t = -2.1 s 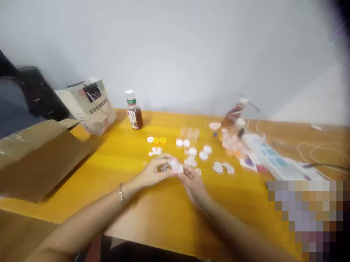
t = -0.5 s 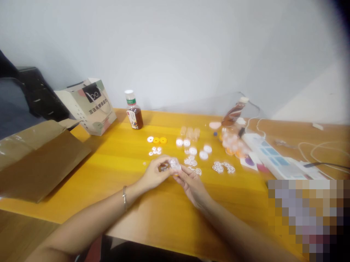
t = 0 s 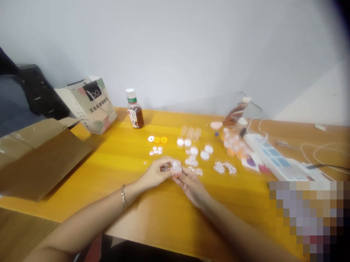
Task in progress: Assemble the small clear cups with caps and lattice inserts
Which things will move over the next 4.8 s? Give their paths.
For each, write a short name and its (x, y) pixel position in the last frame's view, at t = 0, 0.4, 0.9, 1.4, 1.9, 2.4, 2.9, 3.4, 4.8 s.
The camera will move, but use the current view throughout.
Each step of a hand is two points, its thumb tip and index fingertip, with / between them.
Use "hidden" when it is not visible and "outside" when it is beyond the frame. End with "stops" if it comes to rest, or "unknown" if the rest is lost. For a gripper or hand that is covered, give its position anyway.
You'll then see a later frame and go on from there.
small clear plastic cup: (170, 167) (171, 169) (174, 172) (174, 176) (173, 175) (174, 176) (172, 175) (168, 164) (165, 202)
white round cap: (177, 167) (176, 169) (177, 174) (175, 178) (174, 177) (175, 177) (175, 177) (176, 173) (169, 165)
left hand: (178, 172)/(180, 165) (178, 172)/(178, 168) (177, 176)/(183, 171) (173, 186)/(186, 172) (172, 175)/(178, 175) (173, 180)/(184, 178) (172, 175)/(176, 177) (169, 168)/(170, 163) (170, 170)/(173, 161)
right hand: (178, 172)/(174, 163) (179, 172)/(173, 165) (177, 178)/(172, 170) (176, 178)/(170, 171) (176, 178)/(170, 171) (178, 177)/(171, 170) (177, 177)/(171, 170) (179, 175)/(172, 167) (180, 174)/(175, 161)

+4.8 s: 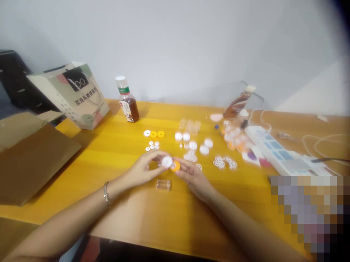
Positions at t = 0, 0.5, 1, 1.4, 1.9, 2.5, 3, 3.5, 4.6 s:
white round cap: (167, 162) (170, 186) (177, 206) stops
orange disc with small white inserts: (175, 166) (179, 165) (178, 167) (176, 170) (176, 170) (175, 171) (175, 170) (177, 171) (171, 174)
left hand: (167, 167)/(171, 157) (170, 192)/(177, 185) (181, 212)/(186, 193) (174, 175)/(178, 166) (172, 174)/(177, 165) (172, 175)/(177, 164) (170, 176)/(174, 171) (172, 177)/(177, 172) (168, 169)/(172, 170)
right hand: (178, 171)/(173, 157) (180, 167)/(177, 159) (178, 168)/(176, 161) (175, 173)/(177, 163) (178, 170)/(179, 163) (178, 168)/(178, 164) (179, 166)/(180, 163) (178, 167)/(180, 166) (174, 174)/(175, 166)

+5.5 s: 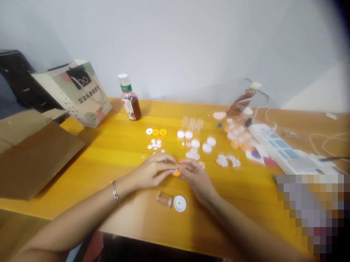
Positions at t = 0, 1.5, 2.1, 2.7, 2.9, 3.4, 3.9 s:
white round cap: (180, 204) (180, 204) (180, 204) (180, 201) (179, 185) (171, 156) (170, 158)
orange disc with small white inserts: (177, 172) (177, 166) (176, 167) (183, 160) (184, 160) (182, 161) (180, 161)
left hand: (172, 172)/(180, 170) (174, 167)/(176, 169) (176, 168)/(172, 160) (181, 208)/(184, 201) (179, 191)/(187, 175) (167, 159)/(173, 150) (169, 160)/(174, 151)
right hand: (180, 166)/(181, 163) (179, 165)/(182, 162) (180, 166)/(181, 162) (188, 160)/(189, 156) (188, 159)/(189, 156) (186, 161)/(187, 157) (183, 163)/(183, 156)

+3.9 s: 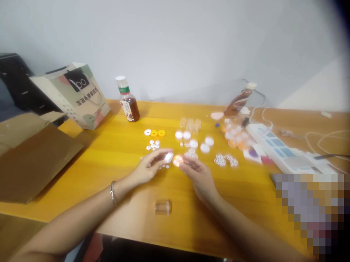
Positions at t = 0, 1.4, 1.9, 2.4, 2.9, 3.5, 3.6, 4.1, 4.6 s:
white round cap: (168, 158) (175, 165) (173, 165) (180, 158) (184, 158) (182, 157) (182, 157) (180, 156) (179, 158)
left hand: (167, 160)/(172, 152) (171, 169)/(180, 158) (171, 171)/(177, 160) (159, 235)/(170, 240) (152, 249)/(154, 246) (178, 145)/(173, 147) (179, 145)/(175, 146) (181, 160)/(186, 156) (178, 161)/(186, 153)
right hand: (181, 164)/(181, 156) (181, 165)/(180, 159) (179, 165)/(177, 160) (186, 158)/(184, 156) (189, 155)/(185, 154) (188, 157)/(188, 154) (188, 157)/(187, 154) (186, 158)/(185, 154) (183, 162)/(183, 154)

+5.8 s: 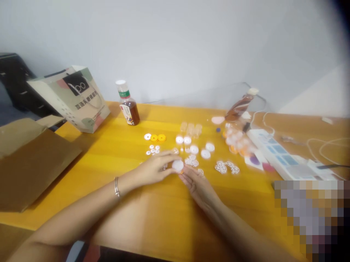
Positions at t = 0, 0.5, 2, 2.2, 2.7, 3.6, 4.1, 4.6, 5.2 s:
white round cap: (178, 165) (166, 196) (165, 193) (165, 193) (165, 193) (165, 193) (165, 193) (166, 182) (166, 170)
orange disc with small white inserts: (181, 170) (179, 169) (173, 181) (174, 181) (174, 180) (177, 171) (173, 174) (179, 168) (176, 172)
left hand: (176, 168)/(183, 160) (165, 199)/(169, 195) (168, 177)/(173, 178) (169, 177)/(173, 179) (165, 180)/(171, 180) (178, 174)/(177, 169) (171, 173)/(170, 165) unknown
right hand: (185, 167)/(183, 163) (184, 169)/(183, 163) (177, 176)/(172, 172) (177, 177)/(173, 173) (178, 175)/(174, 172) (181, 171)/(180, 166) (175, 180)/(173, 169) (180, 173)/(179, 163) (177, 177)/(176, 167)

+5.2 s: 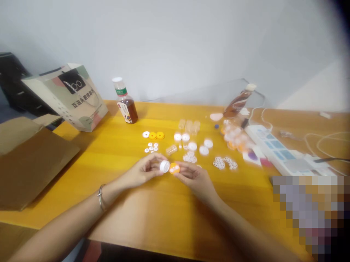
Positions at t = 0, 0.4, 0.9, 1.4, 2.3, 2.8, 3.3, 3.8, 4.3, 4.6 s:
white round cap: (165, 167) (166, 167) (166, 166) (170, 174) (169, 176) (168, 177) (170, 173) (172, 179) (174, 177) (173, 174)
left hand: (163, 172)/(167, 160) (164, 175)/(169, 161) (165, 171)/(168, 157) (167, 178)/(177, 168) (168, 183)/(175, 172) (168, 184)/(176, 172) (169, 186)/(174, 166) (169, 183)/(172, 167) (172, 150)/(173, 145) (171, 147)/(172, 147)
right hand: (175, 173)/(174, 164) (174, 174)/(173, 164) (174, 175)/(172, 165) (173, 178)/(170, 167) (171, 182)/(169, 174) (171, 181)/(169, 171) (174, 176)/(172, 167) (171, 178)/(171, 171) (173, 176)/(174, 172) (172, 178)/(173, 169)

